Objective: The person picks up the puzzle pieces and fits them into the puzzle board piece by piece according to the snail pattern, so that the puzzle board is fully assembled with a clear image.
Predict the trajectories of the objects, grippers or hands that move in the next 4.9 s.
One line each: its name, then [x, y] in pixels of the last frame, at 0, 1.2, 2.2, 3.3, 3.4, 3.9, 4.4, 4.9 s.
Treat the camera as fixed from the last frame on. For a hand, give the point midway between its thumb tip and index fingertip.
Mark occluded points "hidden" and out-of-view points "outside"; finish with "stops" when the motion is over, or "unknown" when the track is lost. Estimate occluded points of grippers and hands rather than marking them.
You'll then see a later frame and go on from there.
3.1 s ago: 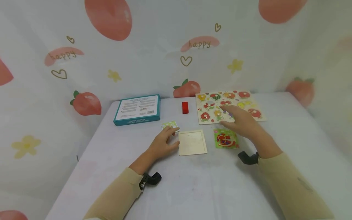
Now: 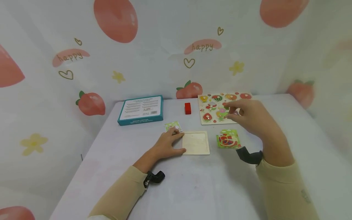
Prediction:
green corner puzzle piece with pink patch: [223, 112] [187, 132] [187, 138] stops
right hand: [225, 112] [187, 133] [188, 140] [190, 130] [192, 127] [207, 115] [224, 109] [232, 114]

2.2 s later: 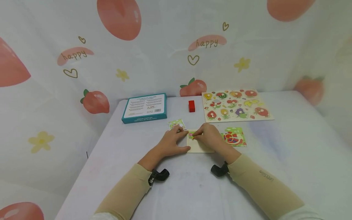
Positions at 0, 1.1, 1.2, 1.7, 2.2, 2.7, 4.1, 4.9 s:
right hand: [192, 138] [194, 128] [196, 125] [212, 112] [229, 106] [237, 112] [231, 132] [230, 132]

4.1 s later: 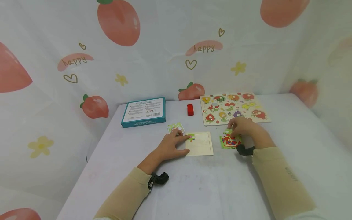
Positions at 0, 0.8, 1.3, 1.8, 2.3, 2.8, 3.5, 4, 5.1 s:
green edge puzzle piece with red tip: [229, 132] [229, 132] [229, 125] [230, 119] [223, 119] [211, 123] [200, 134] [198, 136] [198, 137]
right hand: [229, 134] [228, 134] [228, 127] [226, 123] [221, 123] [211, 126] [199, 137] [196, 140] [197, 131]

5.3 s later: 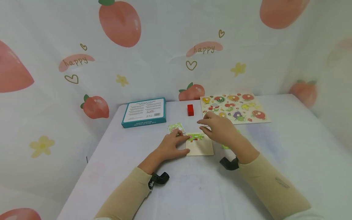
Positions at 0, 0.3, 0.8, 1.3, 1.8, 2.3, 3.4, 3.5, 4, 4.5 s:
green corner puzzle piece: [237, 133] [237, 133] [237, 133] [237, 133] [237, 133] [237, 133] [236, 132] [236, 132] [238, 126] [234, 119]
right hand: [198, 128] [201, 124] [211, 116] [225, 108] [233, 108] [241, 116] [238, 135] [238, 135] [239, 127] [235, 121]

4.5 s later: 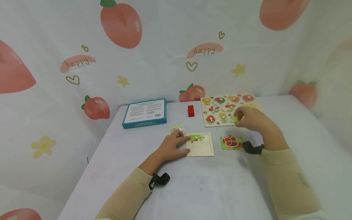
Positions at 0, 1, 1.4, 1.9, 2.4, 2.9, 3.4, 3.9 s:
green corner puzzle piece: [234, 120] [218, 125] [212, 130] [208, 136] [207, 137] stops
right hand: [235, 121] [218, 126] [212, 132] [208, 137] [207, 138] [206, 140] [206, 141] [207, 138]

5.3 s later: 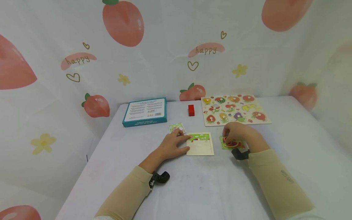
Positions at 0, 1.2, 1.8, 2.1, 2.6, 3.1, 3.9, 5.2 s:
green and red edge puzzle piece: [224, 140] [224, 138] [223, 131] [221, 124] [213, 117] [196, 123] [189, 136] [192, 142]
right hand: [225, 141] [223, 143] [223, 134] [223, 127] [213, 119] [196, 126] [189, 138] [193, 147]

